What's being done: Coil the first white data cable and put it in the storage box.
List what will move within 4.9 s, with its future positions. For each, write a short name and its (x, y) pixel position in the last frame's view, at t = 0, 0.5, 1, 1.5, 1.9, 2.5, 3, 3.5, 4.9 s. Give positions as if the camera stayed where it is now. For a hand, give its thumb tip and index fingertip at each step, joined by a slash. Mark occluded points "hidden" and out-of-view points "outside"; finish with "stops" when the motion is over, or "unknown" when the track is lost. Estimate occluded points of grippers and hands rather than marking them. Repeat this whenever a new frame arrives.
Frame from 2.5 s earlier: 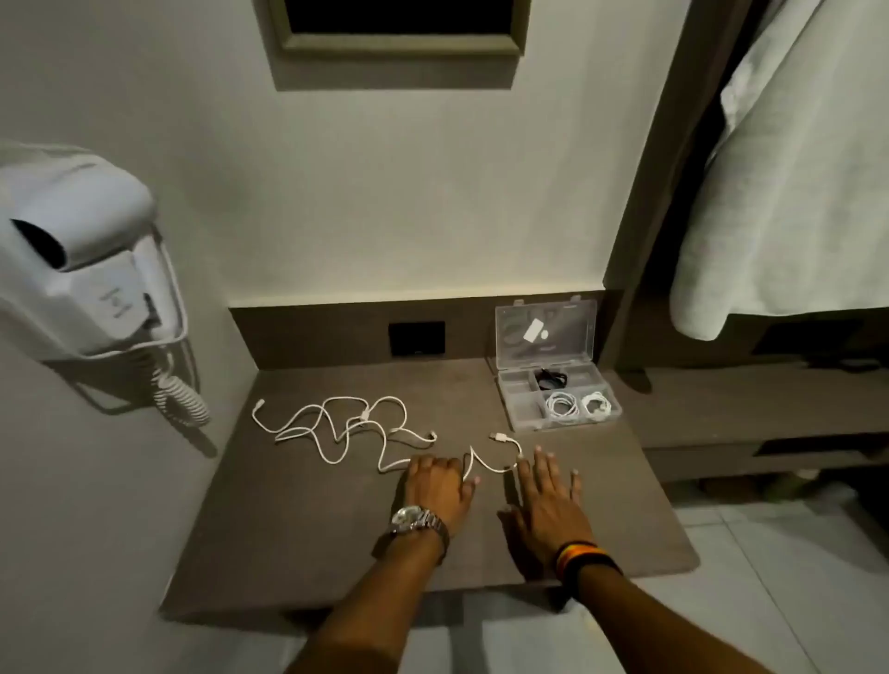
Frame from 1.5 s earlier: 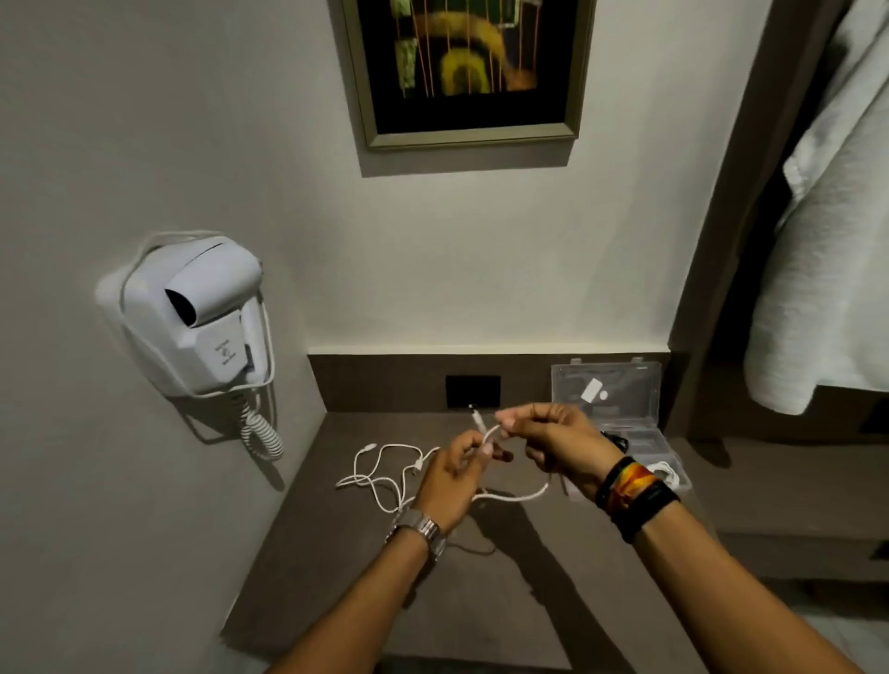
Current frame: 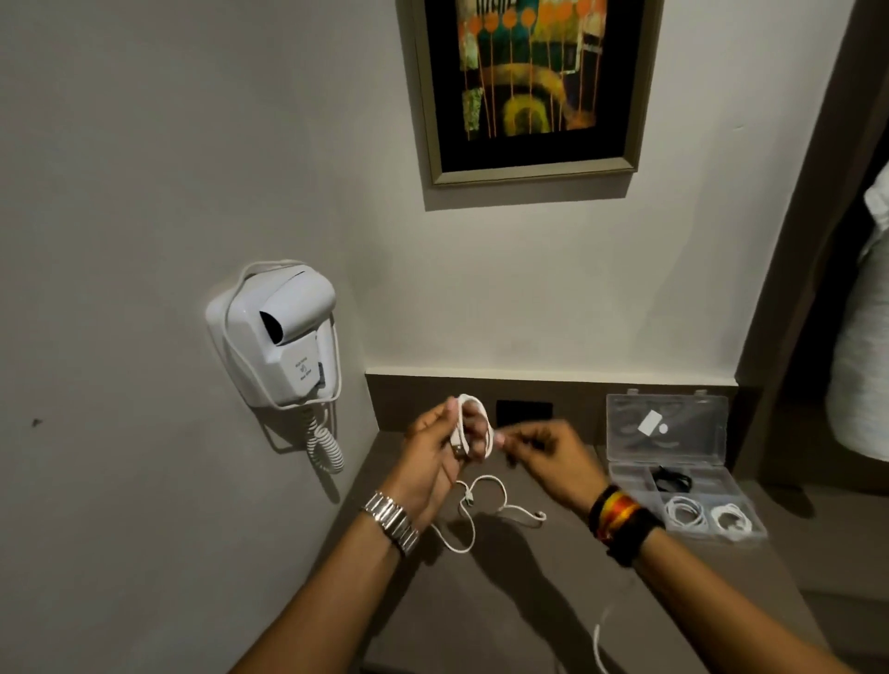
white data cable: (472, 425) (479, 428) (479, 433) (466, 446) (489, 457) (500, 452) (487, 456) (503, 470) (572, 495)
left hand: (460, 396)/(483, 410) (465, 400)/(485, 425) (462, 407)/(486, 437) (451, 421)/(479, 450) (473, 438)/(487, 461) (481, 430)/(490, 459) (471, 430)/(480, 455) (479, 450)/(480, 469) (571, 493)/(560, 468)
right hand: (495, 435)/(497, 457) (495, 415)/(492, 422) (491, 390)/(491, 390) (494, 404)/(487, 407) (510, 419)/(499, 427) (515, 440)/(503, 437) (495, 445)/(483, 423) (504, 476)/(505, 456) (597, 498)/(596, 485)

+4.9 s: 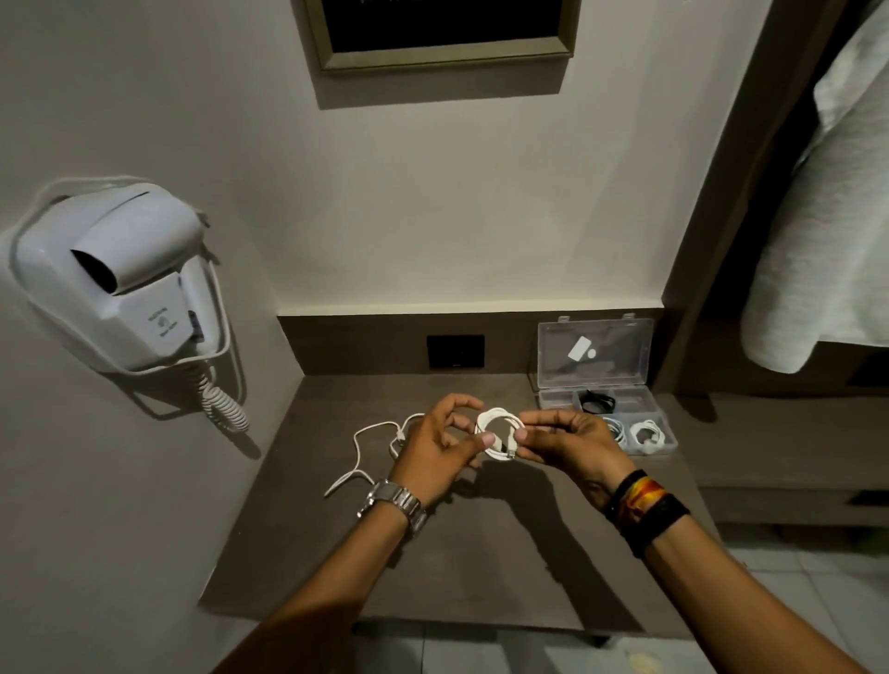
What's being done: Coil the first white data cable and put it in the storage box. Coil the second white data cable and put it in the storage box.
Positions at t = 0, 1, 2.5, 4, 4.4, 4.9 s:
white data cable: (499, 434) (578, 426) hidden (567, 443) stops
white data cable: (372, 447) (412, 435) (407, 441) (328, 401) (321, 396) (308, 459)
left hand: (493, 437)/(484, 411) (469, 470)/(461, 460) (409, 406)/(424, 442) (324, 353)/(355, 370) (311, 358)/(339, 373) (331, 419)/(357, 444)
right hand: (520, 439)/(521, 425) (576, 447)/(568, 438) (432, 397)/(444, 405) (372, 473)/(367, 483) (398, 415)/(394, 427) (364, 393)/(356, 397)

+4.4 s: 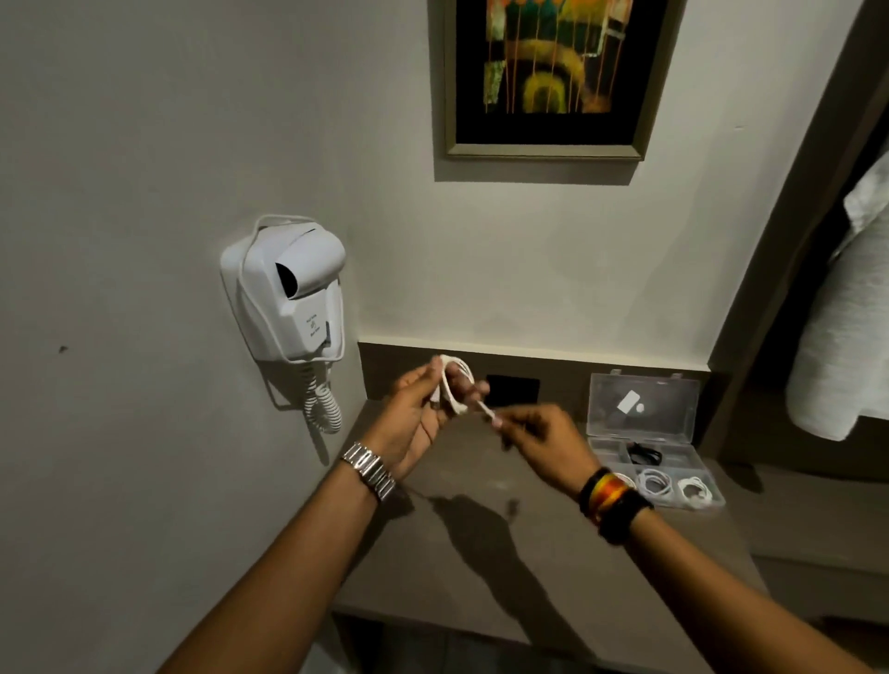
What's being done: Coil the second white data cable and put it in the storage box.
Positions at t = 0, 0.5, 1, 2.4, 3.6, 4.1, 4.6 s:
white data cable: (457, 385) (472, 420) (495, 414) (470, 371) (498, 380) (509, 383) (503, 406)
left hand: (441, 359)/(463, 373) (459, 406)/(478, 426) (479, 392)/(491, 413) (454, 353)/(465, 373) (482, 367)/(495, 383) (490, 375)/(502, 388) (479, 399)/(495, 395)
right hand: (495, 418)/(489, 429) (481, 390)/(471, 395) (516, 406)/(510, 405) (490, 443)/(484, 425) (519, 411)/(518, 406) (519, 398)/(516, 380) (517, 416)/(512, 402)

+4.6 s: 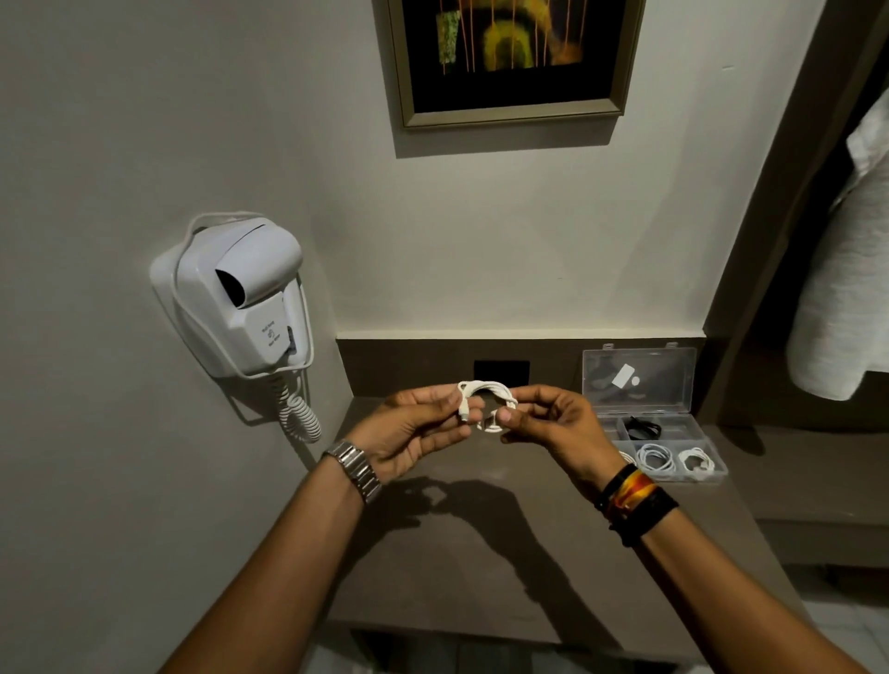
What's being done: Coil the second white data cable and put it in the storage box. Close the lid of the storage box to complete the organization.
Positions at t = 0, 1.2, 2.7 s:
white data cable: (488, 404) (609, 416) (607, 404)
clear plastic storage box lid: (638, 378) (638, 378) (640, 418)
left hand: (459, 402)/(477, 395) (609, 423)/(605, 404) (618, 439)/(613, 426)
right hand: (502, 417)/(497, 401) (627, 420)/(630, 417) (686, 453)/(665, 426)

